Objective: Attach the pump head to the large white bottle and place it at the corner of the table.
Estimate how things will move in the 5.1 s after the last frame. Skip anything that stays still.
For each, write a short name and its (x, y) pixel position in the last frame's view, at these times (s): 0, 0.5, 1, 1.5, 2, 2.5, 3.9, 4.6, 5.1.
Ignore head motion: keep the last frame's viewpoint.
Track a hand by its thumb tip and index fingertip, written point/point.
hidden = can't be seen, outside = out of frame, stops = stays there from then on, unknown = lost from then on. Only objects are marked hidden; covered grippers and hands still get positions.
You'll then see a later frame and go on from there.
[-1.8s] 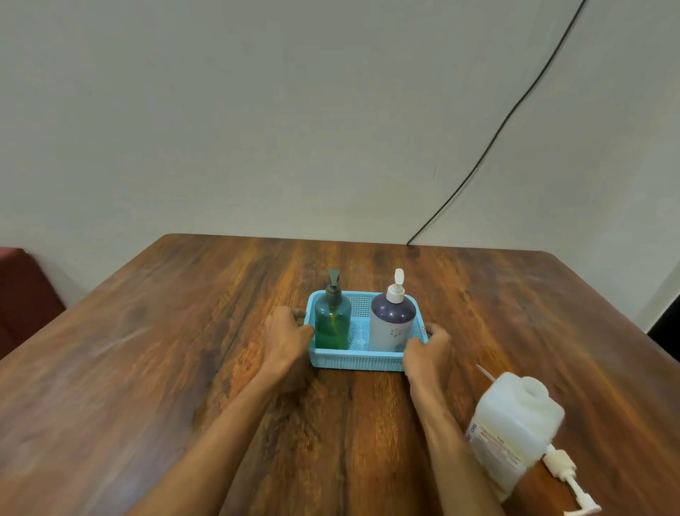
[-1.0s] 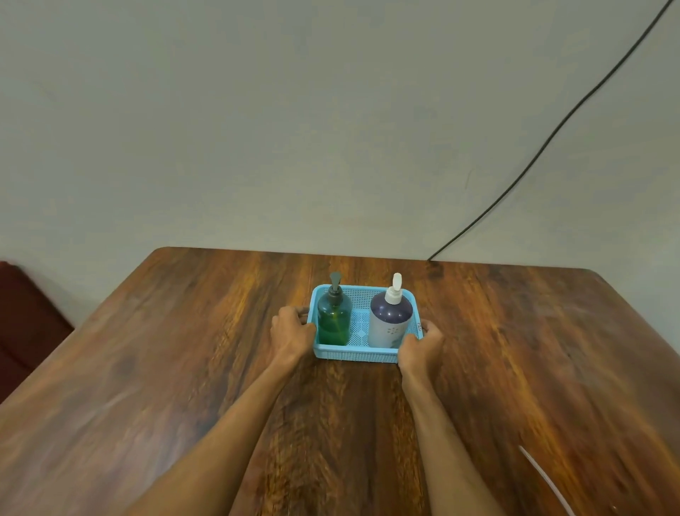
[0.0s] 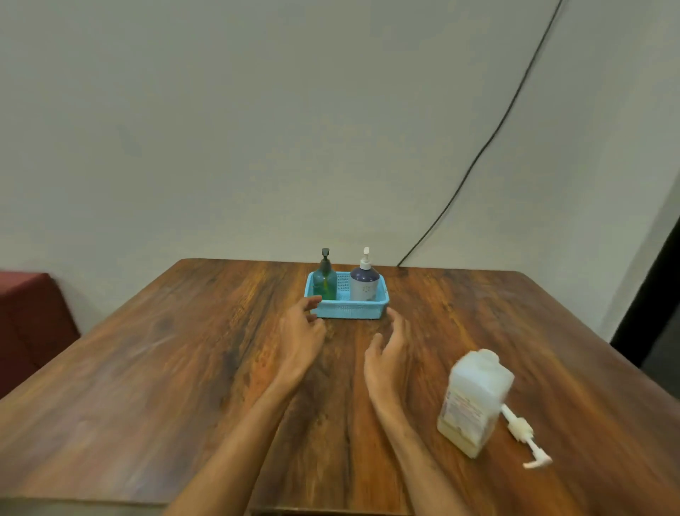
large white bottle: (474, 403) (474, 403) (471, 396) (466, 396) (455, 394) (451, 395) stops
white pump head with tube: (521, 429) (521, 429) (521, 429) (526, 393) (569, 307) (528, 286) (453, 334) stops
left hand: (320, 320)/(318, 296) (417, 443)/(409, 401) (510, 448)/(449, 375) (503, 425)/(457, 367) (485, 422)/(442, 365) (480, 423)/(440, 367) (479, 424)/(438, 369) stops
right hand: (379, 333)/(388, 307) (478, 453)/(483, 416) (535, 442)/(552, 418) (547, 416)/(553, 401) (624, 348)/(609, 318) (564, 327)/(545, 295) (457, 370)/(467, 357) (458, 366)/(459, 343) (448, 369)/(465, 344)

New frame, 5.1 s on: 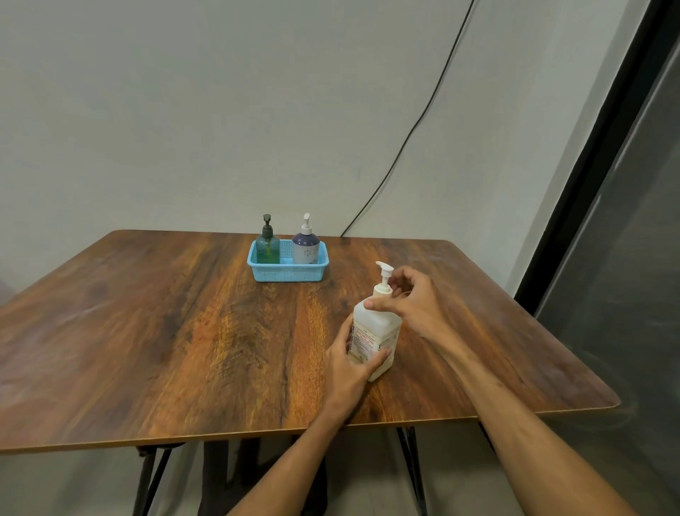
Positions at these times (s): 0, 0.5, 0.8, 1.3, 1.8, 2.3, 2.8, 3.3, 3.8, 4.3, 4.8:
right hand: (366, 304)/(381, 284) (371, 302)/(390, 273) (378, 302)/(392, 268) (373, 307)/(391, 265) (374, 303)/(398, 265) (378, 303)/(395, 257) (371, 306)/(393, 262) (369, 303)/(380, 278) (371, 302)/(375, 281) (372, 304)/(378, 286) (369, 303)/(380, 285)

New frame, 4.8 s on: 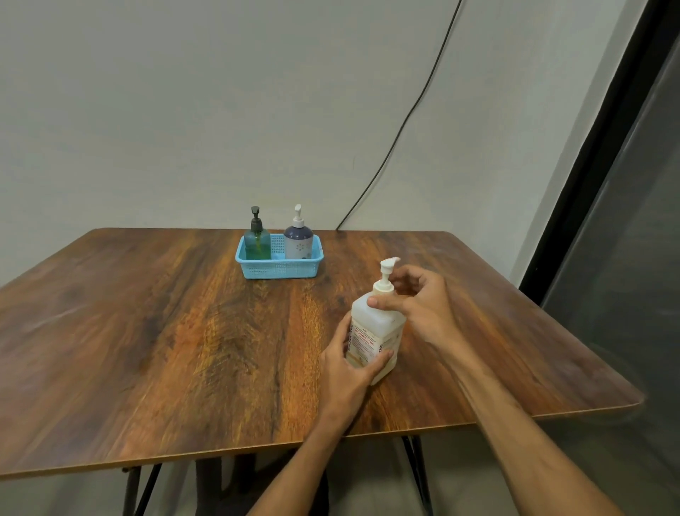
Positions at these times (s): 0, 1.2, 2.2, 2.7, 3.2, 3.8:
large white bottle: (375, 336) (376, 336) (377, 302) (406, 185) (450, 192) (442, 219)
white pump head with tube: (384, 285) (385, 285) (380, 259) (412, 155) (449, 177) (442, 206)
left hand: (393, 350)/(357, 308) (392, 351)/(358, 308) (378, 322)/(363, 285) (414, 194)/(393, 177) (458, 201)/(441, 186) (449, 228)/(433, 218)
right hand: (369, 300)/(381, 279) (375, 295)/(379, 276) (377, 312)/(389, 277) (405, 190)/(415, 169) (453, 201)/(455, 178) (444, 226)/(446, 203)

